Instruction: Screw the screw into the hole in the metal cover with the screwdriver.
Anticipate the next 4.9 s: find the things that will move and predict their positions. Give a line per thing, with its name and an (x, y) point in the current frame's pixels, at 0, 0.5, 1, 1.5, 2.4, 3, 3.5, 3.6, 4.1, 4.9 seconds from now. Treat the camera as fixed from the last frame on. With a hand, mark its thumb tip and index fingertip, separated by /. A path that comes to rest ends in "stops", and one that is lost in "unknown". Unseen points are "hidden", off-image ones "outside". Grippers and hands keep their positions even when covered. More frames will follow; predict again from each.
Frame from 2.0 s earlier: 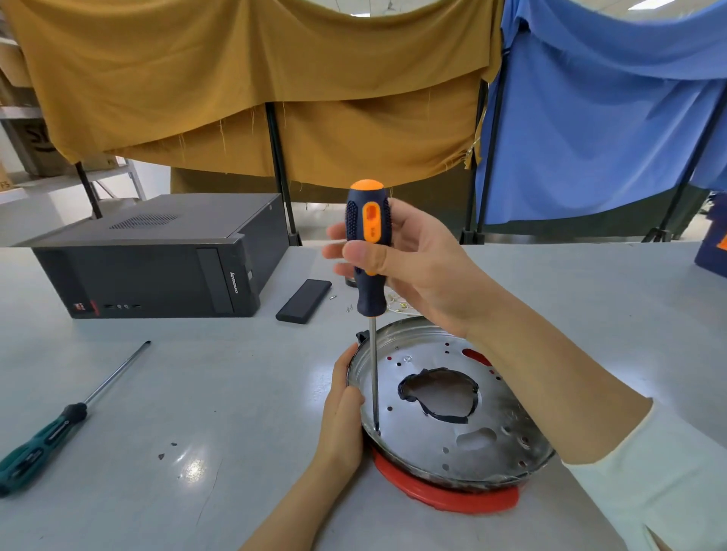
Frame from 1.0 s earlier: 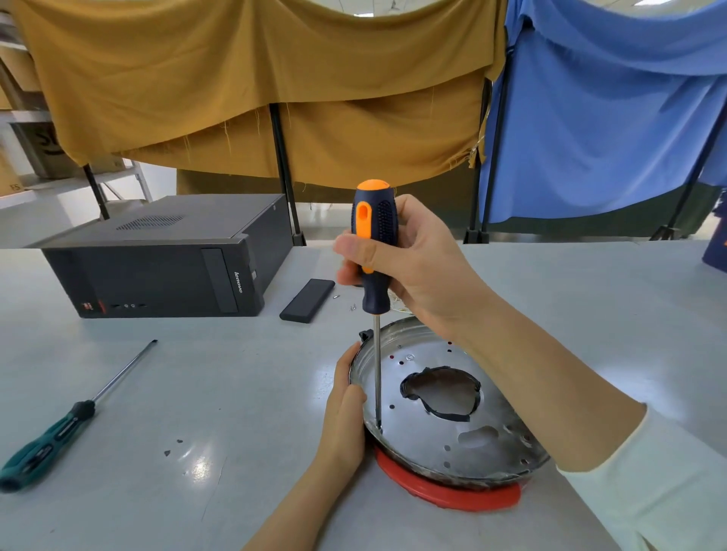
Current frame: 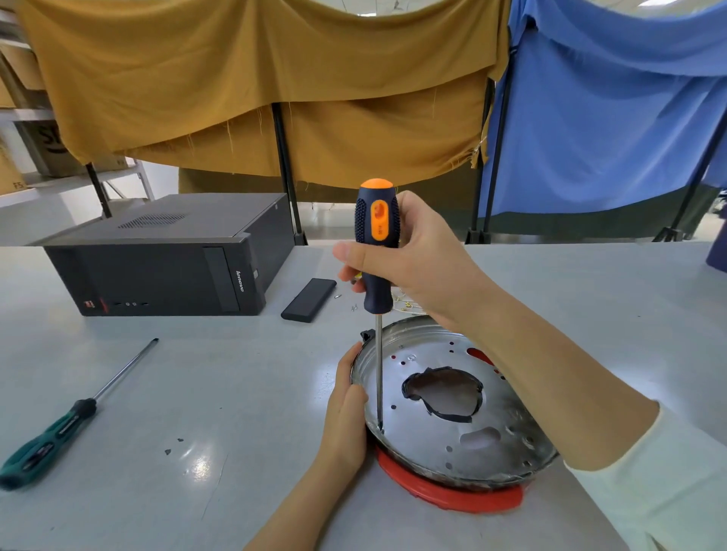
right hand: (339, 250)/(362, 227) (346, 232)/(367, 228) (346, 223)/(363, 233) (344, 214)/(354, 228) (317, 222)/(345, 237) (352, 211)/(373, 227) (332, 218)/(351, 234) (344, 211)/(358, 221) (341, 209)/(353, 224) (340, 223)/(330, 232)

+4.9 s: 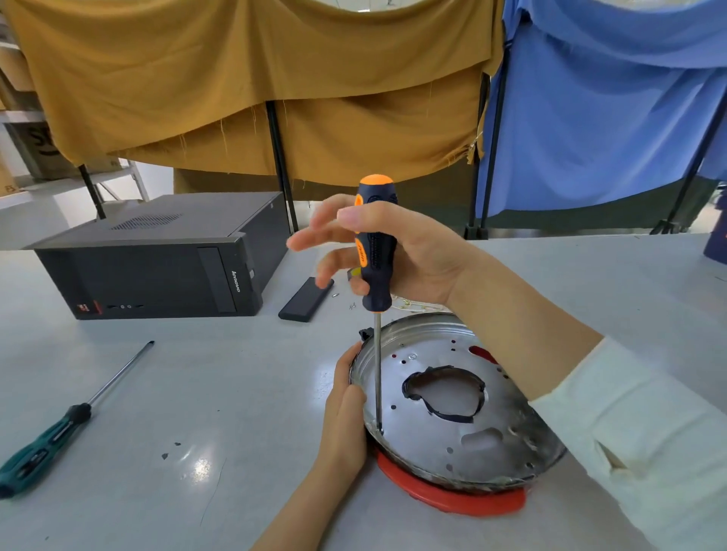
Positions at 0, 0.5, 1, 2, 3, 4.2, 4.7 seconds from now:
navy and orange screwdriver: (376, 270) (368, 272) (365, 271) (384, 268) (388, 267) (397, 269) (375, 269)
left hand: (368, 389)/(371, 345) (366, 384)/(371, 345) (365, 383)/(374, 344) (370, 397)/(368, 344) (361, 391)/(356, 340) stops
right hand: (335, 219)/(324, 229) (324, 233)/(344, 248) (315, 232)/(309, 226) (339, 216)/(374, 235) (347, 217)/(366, 226) (361, 218)/(386, 236) (334, 216)/(356, 230)

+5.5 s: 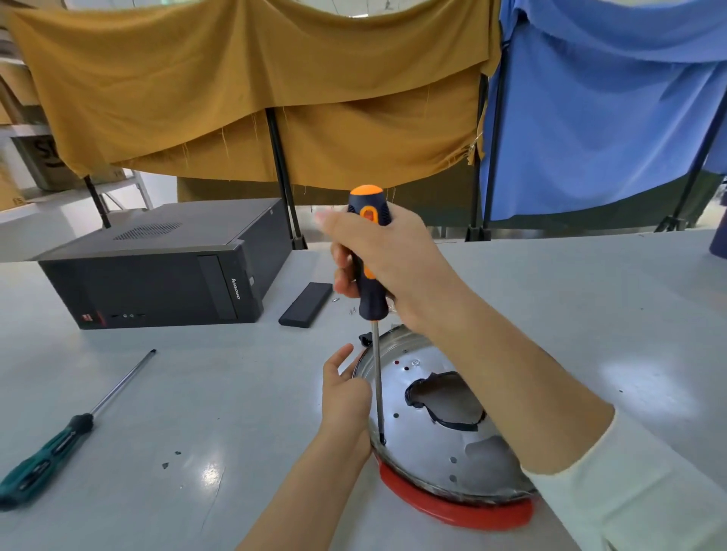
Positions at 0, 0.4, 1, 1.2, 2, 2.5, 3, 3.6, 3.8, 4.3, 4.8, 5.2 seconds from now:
navy and orange screwdriver: (371, 279) (366, 280) (366, 283) (370, 281) (359, 282) (382, 278) (353, 288) (364, 283) (363, 282) (361, 283) (417, 234) (450, 240)
round metal cover with red base: (463, 415) (464, 417) (463, 419) (465, 418) (462, 418) (466, 419) (461, 417) (459, 411) (462, 415) (462, 420) (460, 424) (450, 423)
small silver screw: (383, 443) (383, 444) (382, 446) (382, 444) (382, 445) (382, 445) (380, 444) (385, 443) (383, 443) (379, 446) (366, 440) (366, 440)
left hand: (365, 386)/(354, 346) (363, 388)/(356, 350) (366, 387)/(356, 353) (363, 385)/(356, 354) (371, 381)/(355, 352) (357, 400)/(351, 356) (372, 382)/(354, 352) (374, 385)/(357, 356) (366, 388)/(348, 356) (371, 377)/(349, 345) (353, 374)/(345, 331) (414, 322)/(428, 343)
right hand: (318, 224)/(337, 238) (317, 235)/(342, 245) (316, 224)/(345, 244) (318, 221)/(344, 241) (306, 234)/(326, 244) (349, 214)/(370, 239) (299, 236)/(330, 257) (315, 233)/(314, 241) (315, 227)/(345, 245) (312, 230)/(335, 242) (354, 193)/(389, 184) (406, 164)/(434, 178)

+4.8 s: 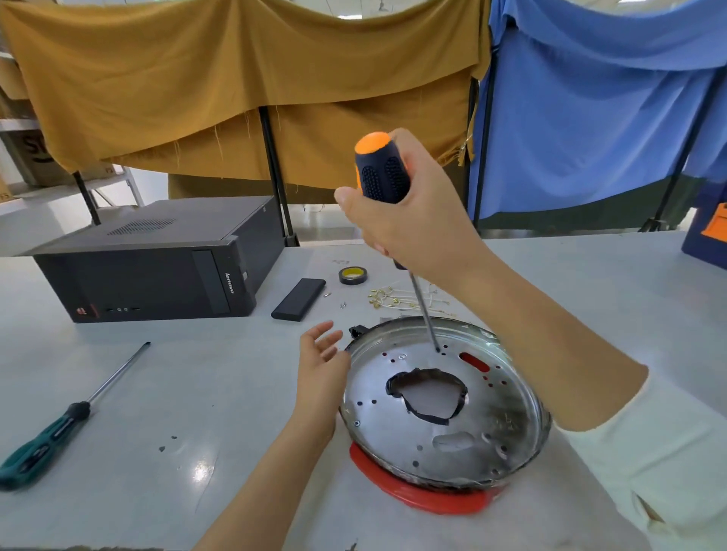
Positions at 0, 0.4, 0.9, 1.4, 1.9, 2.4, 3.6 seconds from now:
navy and orange screwdriver: (399, 227) (426, 231) (435, 303) (421, 340) (414, 336) (427, 290) (422, 308)
small silver screw: hidden hidden hidden (343, 305) (355, 308) (376, 314) (373, 328)
left hand: (342, 361)/(335, 321) (399, 310)/(411, 329) (330, 304)/(338, 300) (343, 303)/(337, 298) (342, 288)/(343, 294) (372, 310)/(371, 316) (366, 316)/(375, 317)
right hand: (342, 189)/(374, 181) (387, 164)/(413, 176) (409, 311)/(404, 306) (411, 345)/(400, 342) (413, 352)/(399, 337) (397, 309)/(406, 291) (382, 334)/(402, 306)

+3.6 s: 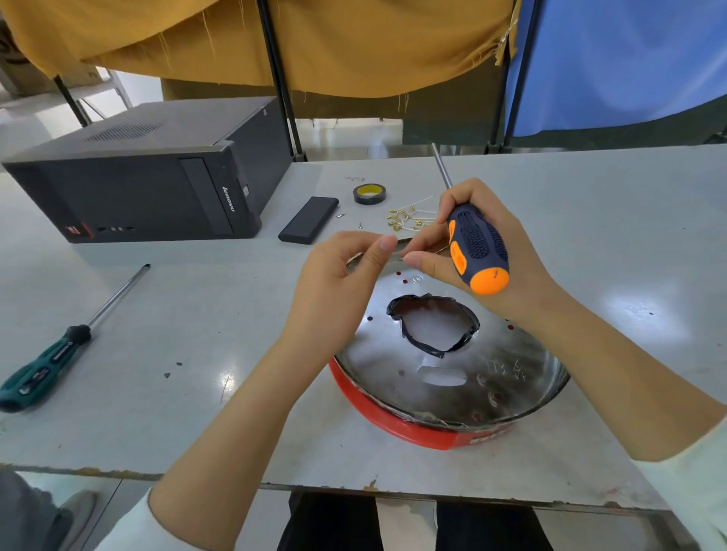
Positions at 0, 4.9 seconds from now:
round metal cover with red base: (445, 343) (476, 342)
left hand: (391, 235)/(402, 236) (357, 295)/(359, 253)

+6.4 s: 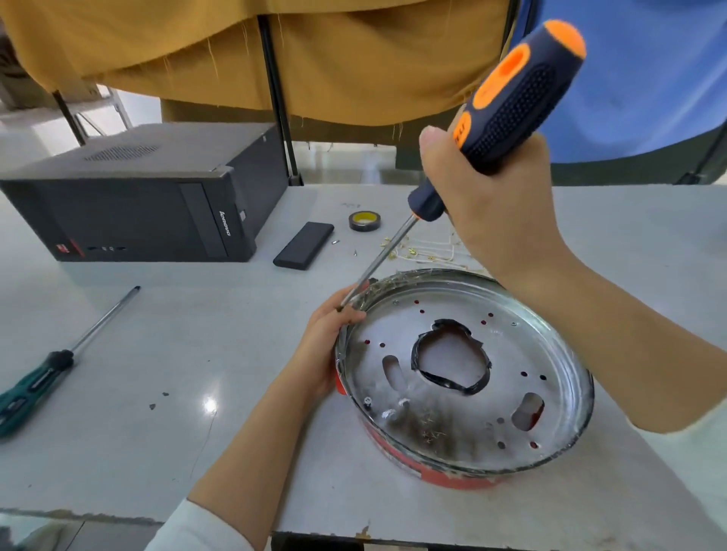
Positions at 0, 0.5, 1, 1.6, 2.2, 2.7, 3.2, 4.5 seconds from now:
navy and orange screwdriver: (463, 157) (456, 195) (436, 212) (430, 212) (412, 220) (369, 217) (379, 206) (372, 207)
right hand: (421, 136)/(478, 176) (417, 177)/(459, 202) (396, 195)/(439, 215) (387, 191)/(429, 212) (369, 214)/(410, 228) (325, 216)/(377, 234) (354, 202)/(329, 144) (335, 220)/(330, 179)

